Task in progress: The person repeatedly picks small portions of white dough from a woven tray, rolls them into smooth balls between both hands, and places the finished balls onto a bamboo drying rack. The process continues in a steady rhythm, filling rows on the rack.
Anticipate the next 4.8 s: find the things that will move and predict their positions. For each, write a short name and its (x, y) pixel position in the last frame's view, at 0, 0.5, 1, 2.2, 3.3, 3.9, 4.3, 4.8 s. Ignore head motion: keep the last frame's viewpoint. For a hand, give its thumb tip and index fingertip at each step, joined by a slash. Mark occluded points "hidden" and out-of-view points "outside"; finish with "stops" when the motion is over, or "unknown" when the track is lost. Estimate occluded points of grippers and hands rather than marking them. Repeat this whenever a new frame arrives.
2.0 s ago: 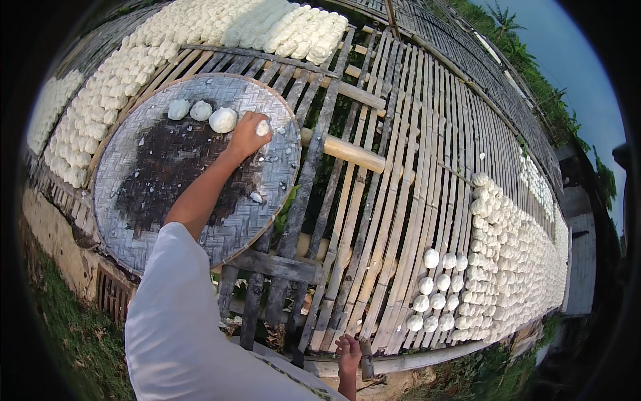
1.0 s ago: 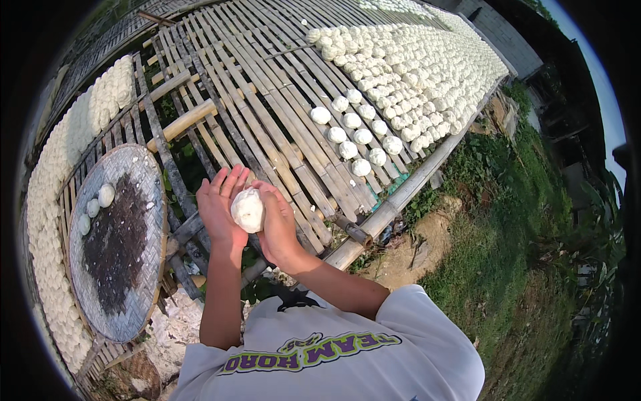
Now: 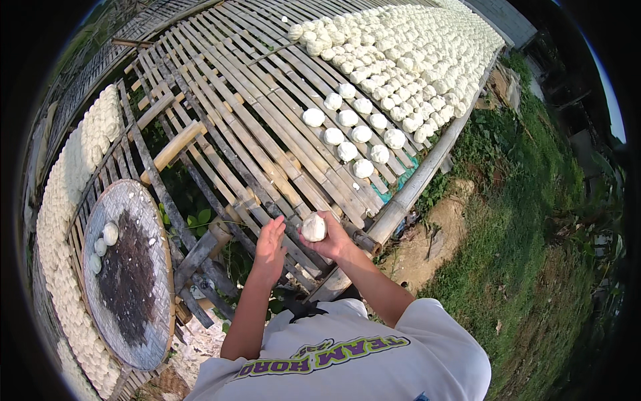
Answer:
white dough ball: (314, 228) (340, 178) stops
white dough ball: (110, 234) (110, 234) (110, 234) (121, 220) (247, 225) (234, 265) (237, 255) (246, 249)
left hand: (269, 221)/(281, 218) (242, 241)/(260, 241) (174, 243)/(190, 236) (130, 219)/(118, 209) (203, 225)/(226, 207) (195, 231)/(226, 203) (203, 220)/(240, 195) (214, 206)/(253, 186)
right hand: (318, 210)/(310, 213) (334, 189)/(338, 169) (328, 205)/(334, 187) (350, 242)/(348, 233) (282, 208)/(259, 192) (271, 260)/(255, 215) (258, 252)/(244, 221) (260, 233)/(262, 208)

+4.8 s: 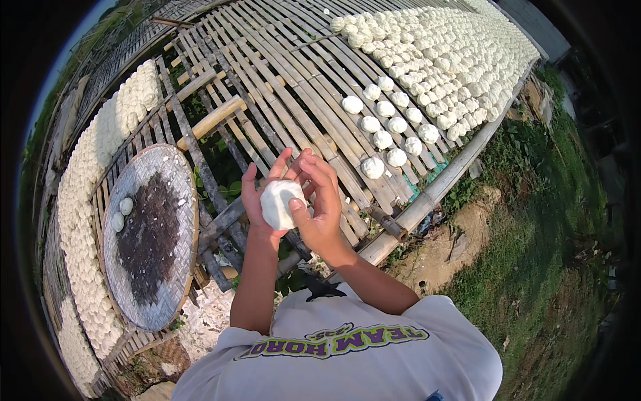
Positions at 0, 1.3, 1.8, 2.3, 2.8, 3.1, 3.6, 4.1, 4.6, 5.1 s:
white dough ball: (282, 205) (355, 148) stops
white dough ball: (126, 206) (126, 206) (124, 207) (132, 203) (165, 196) (281, 230) (272, 222) (269, 225) (280, 213) (277, 187)
left hand: (255, 165)/(294, 151) (276, 192)/(297, 192) (142, 191)/(133, 190) (139, 198)/(129, 196) (180, 211)/(181, 180) (271, 226)/(259, 185) (224, 207)/(246, 187) (263, 187)/(288, 180) (255, 190)/(283, 179) (249, 173)/(269, 164)
right hand: (298, 191)/(303, 167) (341, 165)/(354, 144) (350, 229)/(351, 215) (366, 230)/(365, 219) (295, 187)/(286, 192) (304, 187)/(276, 205) (306, 212)/(287, 191) (273, 225)/(268, 192) (295, 191)/(279, 182) (273, 204)/(282, 171)

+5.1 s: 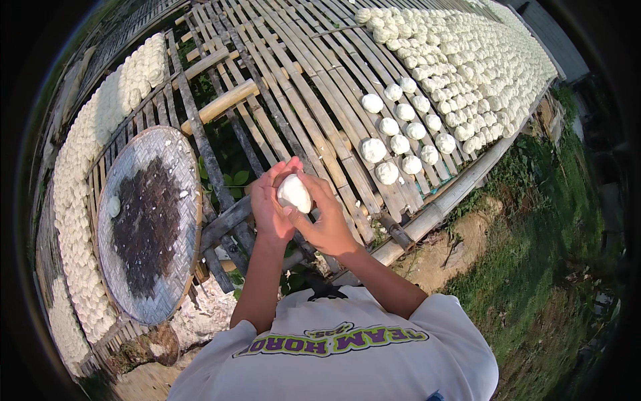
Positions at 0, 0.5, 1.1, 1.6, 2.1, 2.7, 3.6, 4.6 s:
white dough ball: (294, 194) (315, 182) (360, 127) stops
white dough ball: (114, 207) (114, 207) (114, 207) (114, 207) (114, 207) (108, 217) (280, 243) (215, 216)
left hand: (263, 174)/(286, 165) (290, 161)/(313, 168) (285, 183)/(301, 188) (259, 220)/(285, 222) (119, 206)/(107, 211) (102, 211)/(103, 212) (226, 232)/(254, 205) (184, 242)/(198, 218)
right hand: (289, 214)/(301, 176) (309, 210)/(317, 169) (352, 136)/(363, 119) (342, 138)/(351, 118) (352, 237)/(351, 230) (384, 244)/(387, 238) (317, 210)/(275, 208) (200, 213)/(206, 201)

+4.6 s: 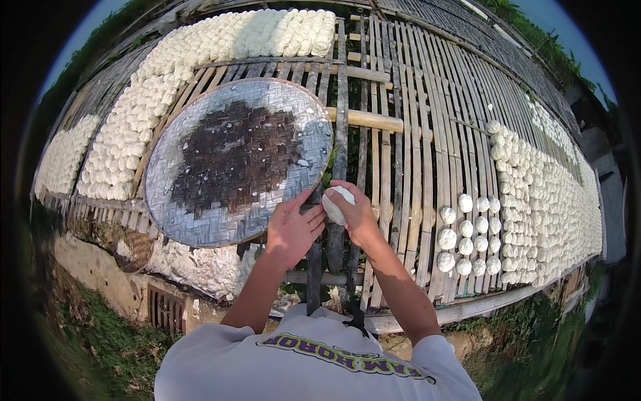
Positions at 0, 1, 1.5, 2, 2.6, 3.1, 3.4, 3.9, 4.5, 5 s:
white dough ball: (338, 205) (311, 100) (318, 96) (322, 111) (315, 122) (321, 238) (362, 236) (385, 257) (425, 252) (414, 250)
left hand: (293, 202)/(313, 193) (301, 236)/(293, 220) (305, 241)/(299, 225) (308, 239)/(301, 223) (304, 226)/(295, 212) (321, 201)/(352, 200) (340, 212)/(365, 208) (371, 229)/(394, 226) (394, 222)/(411, 224) (407, 219)/(426, 228)
right hand: (328, 193)/(330, 186) (303, 104)/(309, 95) (310, 89)/(314, 92) (316, 100)/(317, 106) (313, 107)/(307, 112) (320, 258)/(325, 217) (368, 226)/(365, 212) (395, 261)/(402, 240) (445, 259)/(434, 241) (430, 237)/(423, 228)

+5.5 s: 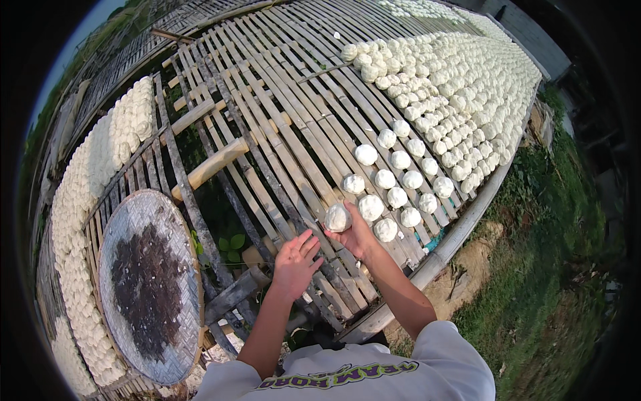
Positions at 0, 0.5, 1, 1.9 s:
white dough ball: (338, 218) (337, 163) stops
round woven tray: (149, 286) (149, 286) (149, 286) (188, 307)
left hand: (293, 237)/(311, 232) (282, 269)/(307, 266) (198, 324)/(212, 324) (238, 389)/(246, 367)
right hand: (341, 204)/(333, 207) (329, 172)/(336, 150) (324, 205)/(329, 192) (255, 305)/(246, 300)

